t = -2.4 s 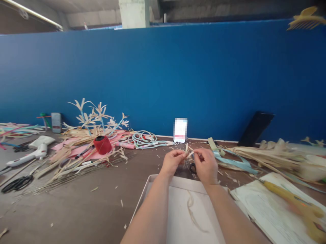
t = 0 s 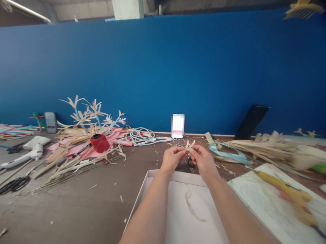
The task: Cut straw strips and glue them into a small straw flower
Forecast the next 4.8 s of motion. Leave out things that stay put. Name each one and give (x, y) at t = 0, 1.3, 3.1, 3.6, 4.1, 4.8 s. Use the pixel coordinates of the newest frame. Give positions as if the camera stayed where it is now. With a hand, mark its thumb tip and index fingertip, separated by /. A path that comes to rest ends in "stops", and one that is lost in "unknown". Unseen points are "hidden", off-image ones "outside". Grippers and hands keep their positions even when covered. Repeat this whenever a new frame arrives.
yellow hot glue gun: (291, 193) (291, 193) hidden (313, 181) (256, 162) (211, 159)

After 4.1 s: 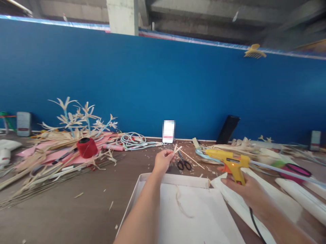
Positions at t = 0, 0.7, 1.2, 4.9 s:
yellow hot glue gun: (232, 161) (197, 161) (196, 161) (262, 186)
right hand: (223, 175)/(222, 169) (194, 170)/(193, 168) (193, 169)/(192, 171) (205, 152)/(205, 154)

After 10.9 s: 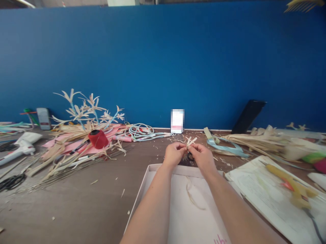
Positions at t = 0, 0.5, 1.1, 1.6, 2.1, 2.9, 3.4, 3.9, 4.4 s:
left hand: (188, 148)/(187, 147) (188, 148)/(188, 148) (186, 149)/(187, 149) (186, 149)/(188, 149) (186, 149)/(189, 148) (184, 145)/(185, 144) (186, 145)/(185, 143) stops

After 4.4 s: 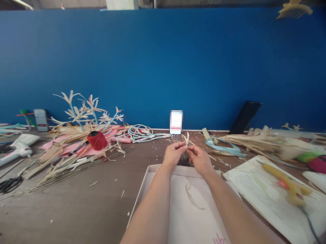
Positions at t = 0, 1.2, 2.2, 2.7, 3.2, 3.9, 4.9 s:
left hand: (187, 146)/(186, 143) (185, 146)/(186, 144) (189, 149)/(190, 149) (188, 149)/(190, 150) (188, 150)/(190, 151) (189, 149)/(191, 150) (184, 145)/(184, 148)

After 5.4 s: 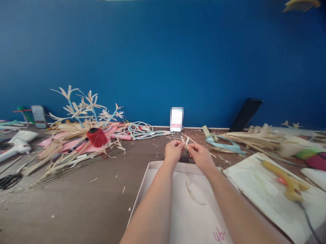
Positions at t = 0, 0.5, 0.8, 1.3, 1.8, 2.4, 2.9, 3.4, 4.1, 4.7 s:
small straw flower: (185, 142) (186, 141) (185, 141) (185, 141) (190, 141) (190, 140) (187, 138) (180, 137) stops
short straw strip: (188, 181) (188, 181) (188, 181) (188, 181) (188, 181) (188, 181) (188, 181) (188, 181) (188, 181) (190, 171)
left hand: (185, 142)/(184, 145) (185, 143)/(185, 145) (185, 143)/(184, 145) (185, 142)/(184, 144) (191, 147)/(192, 147) (190, 146)/(190, 149) (186, 145)/(187, 146) (180, 140)/(182, 140) stops
right hand: (187, 146)/(186, 148) (186, 147)/(186, 149) (187, 147)/(186, 149) (187, 146)/(186, 149) (191, 144)/(189, 146) (190, 143)/(190, 144) (189, 144)/(188, 143) (193, 147)/(191, 147) (192, 171)/(190, 173) (192, 167)/(188, 167)

